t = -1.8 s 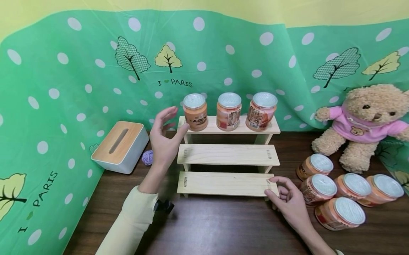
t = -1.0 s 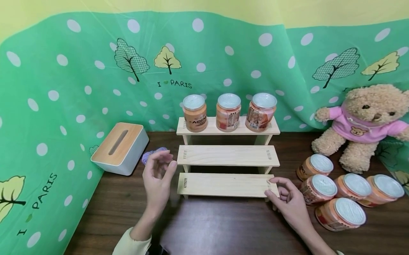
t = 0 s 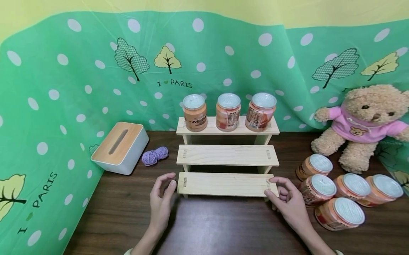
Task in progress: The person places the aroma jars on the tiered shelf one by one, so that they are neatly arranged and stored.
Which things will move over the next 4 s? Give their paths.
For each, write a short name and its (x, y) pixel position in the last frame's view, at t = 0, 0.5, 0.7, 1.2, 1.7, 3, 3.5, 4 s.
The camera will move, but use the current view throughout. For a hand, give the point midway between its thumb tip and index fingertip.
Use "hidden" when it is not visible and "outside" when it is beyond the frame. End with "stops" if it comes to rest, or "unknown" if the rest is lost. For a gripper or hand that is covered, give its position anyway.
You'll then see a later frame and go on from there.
left hand: (180, 179) (185, 182) (186, 183) stops
right hand: (275, 187) (275, 187) (275, 187) (276, 187) (284, 192) (319, 217) (357, 217) (368, 207)

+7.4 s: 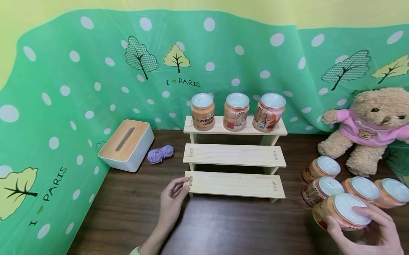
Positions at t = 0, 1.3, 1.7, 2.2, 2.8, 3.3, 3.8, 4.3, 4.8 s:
orange aroma jar with silver lid: hidden (277, 182) (262, 174) (242, 165) (224, 158) (211, 153) (207, 148) stops

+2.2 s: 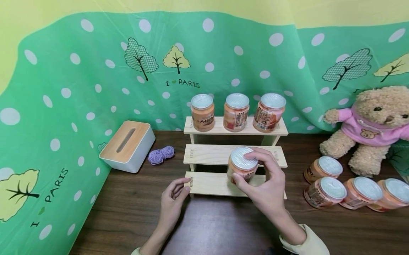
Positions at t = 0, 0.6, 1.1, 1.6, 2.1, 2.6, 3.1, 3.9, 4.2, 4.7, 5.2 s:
orange aroma jar with silver lid: (242, 166) (224, 159) (211, 154) (207, 148) (206, 147) (205, 147) stops
right hand: (247, 166) (227, 159) (215, 153) (210, 147) (209, 146) (210, 147) (207, 145) (210, 146) (217, 145) (234, 147) (260, 158)

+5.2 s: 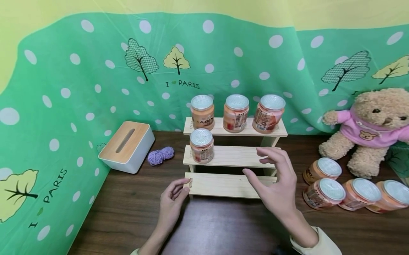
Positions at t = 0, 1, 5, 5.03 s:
right hand: (260, 159) (307, 174) unknown

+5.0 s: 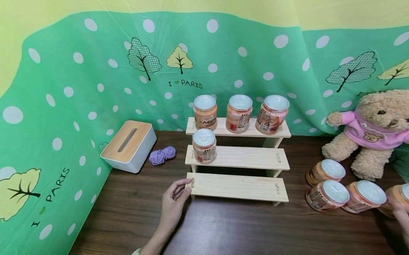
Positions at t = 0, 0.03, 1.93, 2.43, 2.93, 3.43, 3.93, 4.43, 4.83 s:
orange aroma jar with silver lid: hidden hidden hidden hidden (372, 180) (346, 175) (323, 173) (299, 171) (282, 168)

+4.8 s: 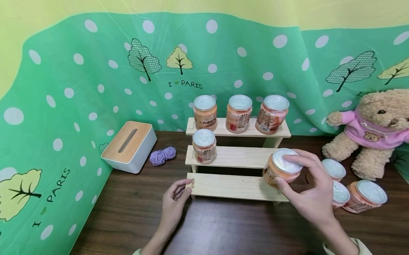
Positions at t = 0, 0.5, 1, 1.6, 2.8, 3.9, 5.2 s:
orange aroma jar with silver lid: (282, 168) (266, 165) (253, 160) (243, 156) (236, 148) stops
right hand: (287, 168) (273, 165) (260, 162) (250, 157) (243, 148) (251, 152) (295, 170)

